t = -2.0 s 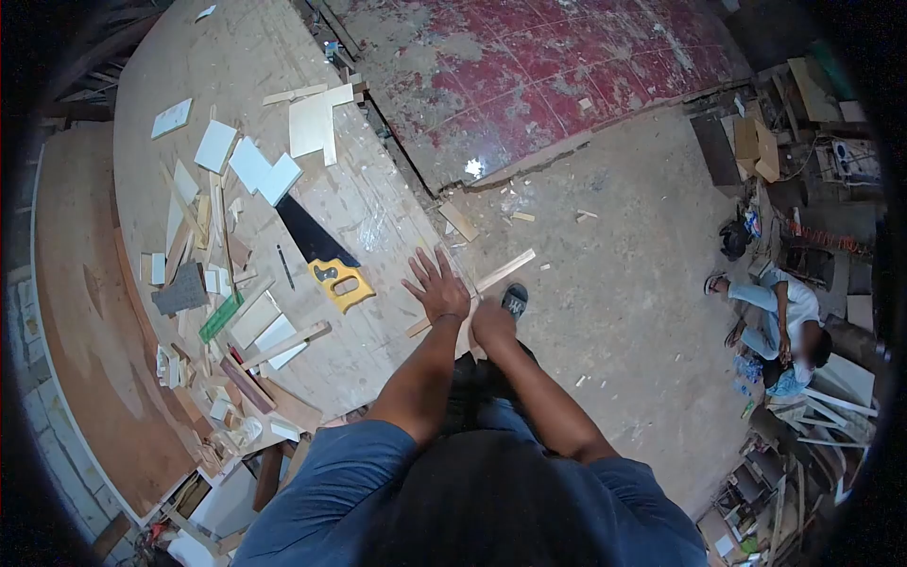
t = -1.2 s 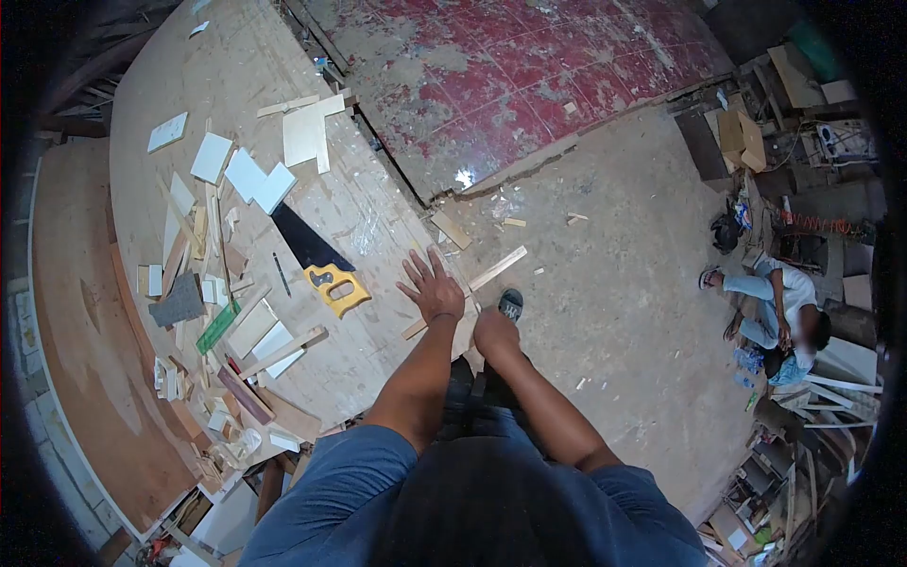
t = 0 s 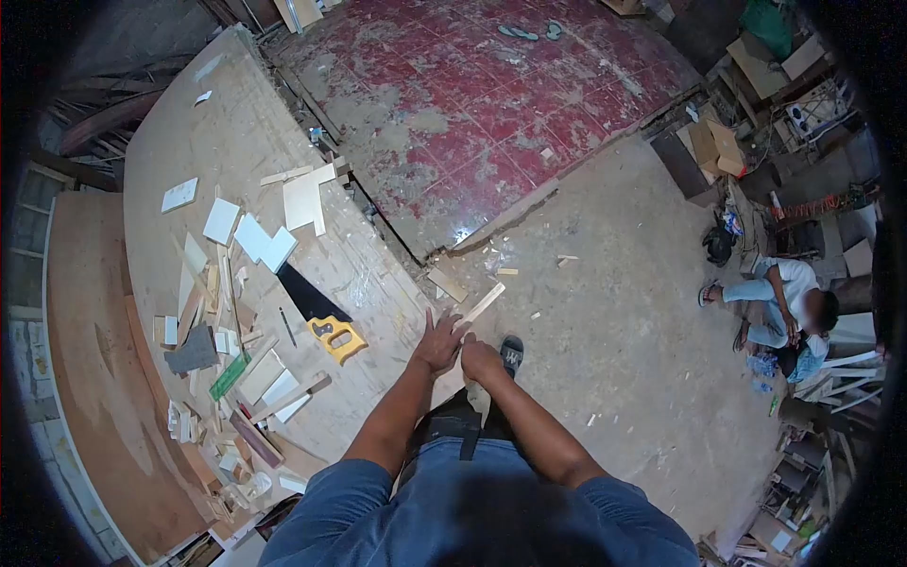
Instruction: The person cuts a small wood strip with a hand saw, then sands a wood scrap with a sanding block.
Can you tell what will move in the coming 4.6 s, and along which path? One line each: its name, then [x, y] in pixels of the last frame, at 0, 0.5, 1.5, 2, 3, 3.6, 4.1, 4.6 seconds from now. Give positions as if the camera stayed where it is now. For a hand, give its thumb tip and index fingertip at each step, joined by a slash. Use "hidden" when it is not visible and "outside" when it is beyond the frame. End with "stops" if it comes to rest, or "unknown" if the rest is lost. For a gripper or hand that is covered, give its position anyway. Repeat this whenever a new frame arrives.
right hand: [467, 350]/[473, 345] [477, 362]/[482, 362] [472, 351]/[476, 352] [477, 361]/[482, 362] [472, 355]/[476, 356] [470, 354]/[473, 353] [473, 358]/[477, 359] [466, 354]/[471, 353]

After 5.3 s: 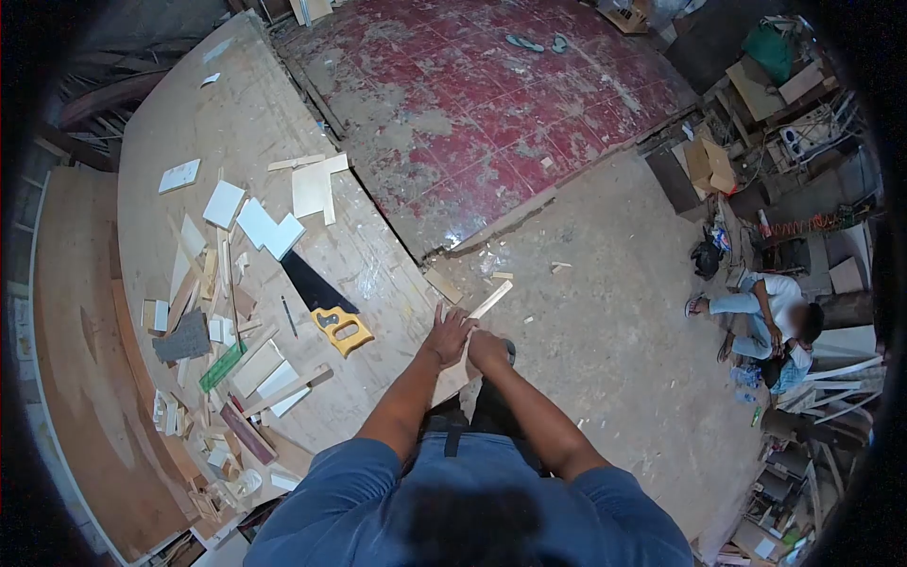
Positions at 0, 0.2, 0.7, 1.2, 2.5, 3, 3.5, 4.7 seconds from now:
thin black-handled hand saw: hidden hidden [478, 346] hidden [486, 345] [482, 342] [486, 354] [591, 395]
pale wood strip: [476, 313] [477, 314] [476, 315] [473, 320] [475, 318] [475, 317] [477, 317] [402, 303]
left hand: [464, 340]/[475, 325] [463, 337]/[476, 322] [465, 339]/[479, 323] [465, 339]/[478, 326] [465, 339]/[478, 324] [466, 338]/[477, 323] [466, 340]/[478, 323] [400, 331]/[397, 313]
right hand: [474, 343]/[475, 342] [481, 353]/[483, 352] [489, 359]/[490, 361] [483, 355]/[484, 356] [501, 367]/[501, 368] [496, 360]/[497, 362] [499, 365]/[500, 368] [593, 412]/[591, 419]

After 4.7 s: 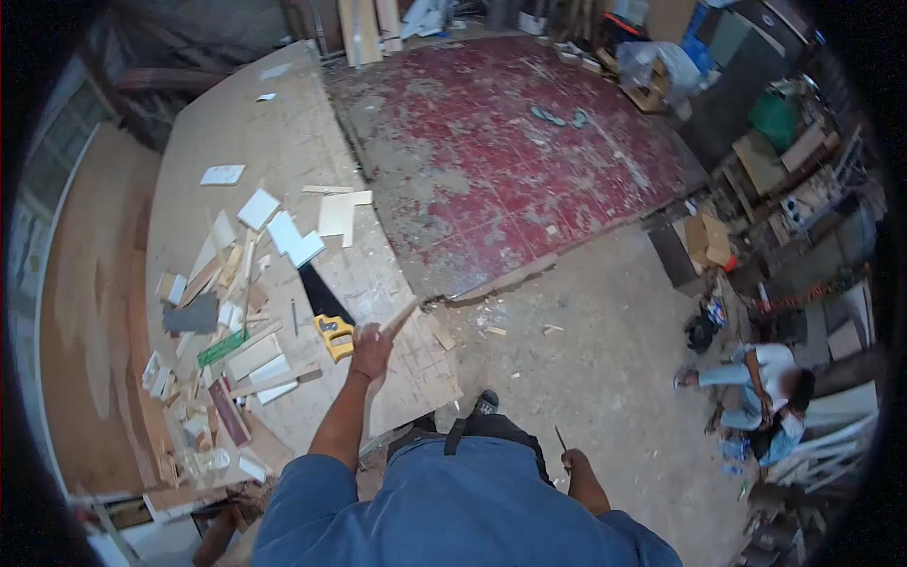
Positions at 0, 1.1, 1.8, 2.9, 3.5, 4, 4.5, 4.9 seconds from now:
thin black-handled hand saw: [563, 444] [435, 341] [478, 357] [420, 311] [303, 335] [289, 359] [300, 367] [334, 359]
pale wood strip: [395, 322] [367, 367] [384, 353] [378, 328] [335, 373] [343, 398] [354, 401] [381, 398]
pale wood strip: hidden [350, 436] [370, 358] [371, 339] [348, 392] [347, 412] [359, 414] [388, 411]
left hand: [389, 345]/[389, 330] [335, 422]/[336, 417] [384, 378]/[359, 358] [391, 359]/[372, 350] [338, 387]/[331, 385] [313, 387]/[297, 371] [322, 390]/[312, 377] [354, 384]/[345, 370]
right hand: [563, 460]/[560, 467] [459, 364]/[465, 366] [492, 387]/[497, 389] [439, 357]/[449, 358] [343, 381]/[348, 378] [339, 398]/[343, 393] [355, 405]/[357, 399] [388, 406]/[389, 401]

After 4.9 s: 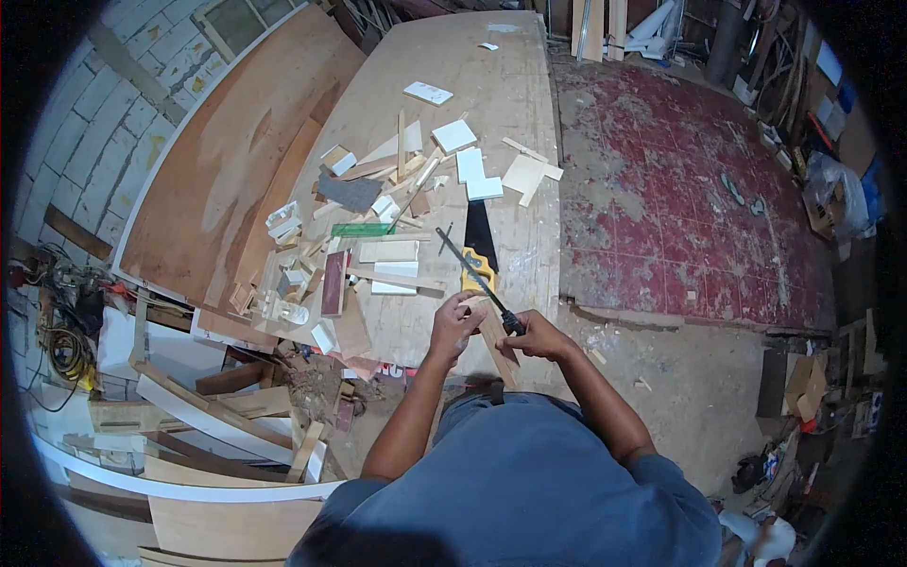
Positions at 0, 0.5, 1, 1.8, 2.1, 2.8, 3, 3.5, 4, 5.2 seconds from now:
thin black-handled hand saw: [479, 281] [534, 298] [581, 300] [538, 324] [539, 324] [556, 321] [564, 336] [559, 355] stops
pale wood strip: [495, 337] [544, 351] [546, 336] [532, 351] stops
pale wood strip: [496, 350] [547, 363] [547, 345] [531, 357] stops
left hand: [484, 310]/[482, 295] [540, 331]/[538, 317] [526, 323]/[521, 314] [513, 347]/[510, 345] [523, 356]/[506, 338] [549, 361]/[552, 344] stops
right hand: [499, 345]/[502, 342] [551, 362]/[553, 360] [582, 357]/[584, 344] [558, 362]/[563, 345] [558, 363]/[562, 343] [559, 362]/[569, 345] [570, 367]/[578, 350] [559, 388]/[564, 383] [560, 380]/[564, 379] [551, 376]/[553, 380]

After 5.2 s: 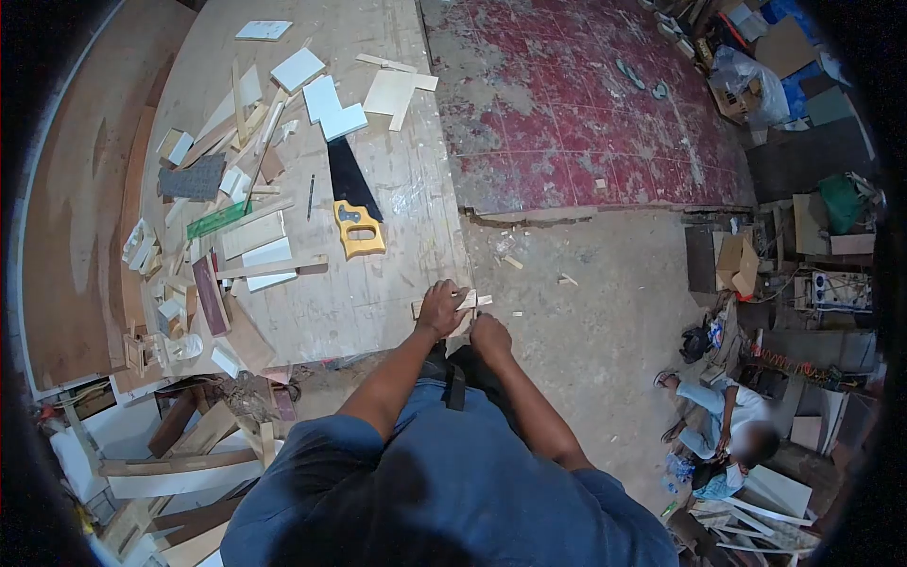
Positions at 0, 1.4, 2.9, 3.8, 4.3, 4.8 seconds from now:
pale wood strip: [453, 301] [447, 300] [385, 262] stops
left hand: [467, 311]/[468, 291] [468, 310]/[468, 289] [467, 282]/[448, 252] [465, 282]/[452, 251] unknown

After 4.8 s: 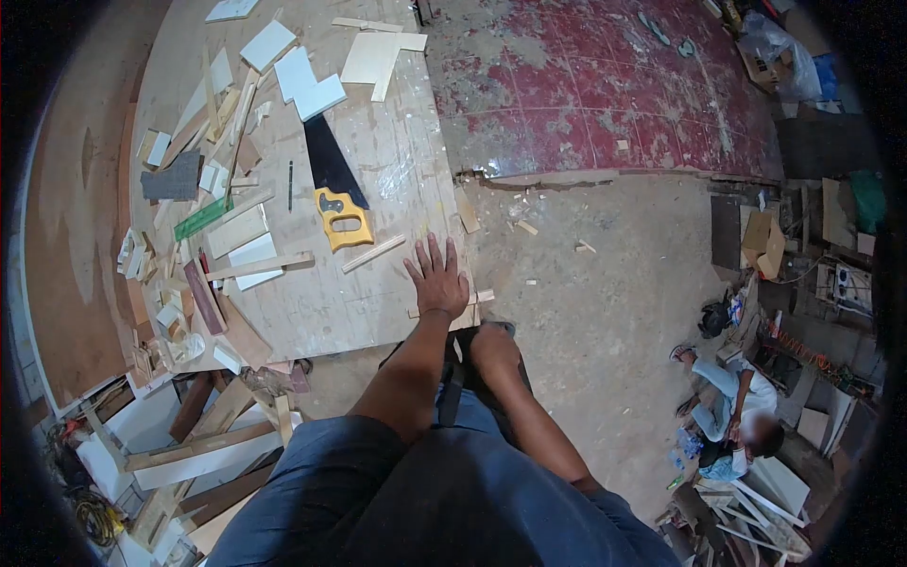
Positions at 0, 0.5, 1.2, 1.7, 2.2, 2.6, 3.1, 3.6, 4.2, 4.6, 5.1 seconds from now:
right hand: [481, 330]/[484, 334] [476, 310]/[480, 317] [480, 314]/[482, 315] [482, 332]/[487, 338] [474, 308]/[478, 313] [476, 308]/[481, 312] [482, 330]/[487, 336] [480, 317]/[481, 319] [486, 333]/[488, 335] stops

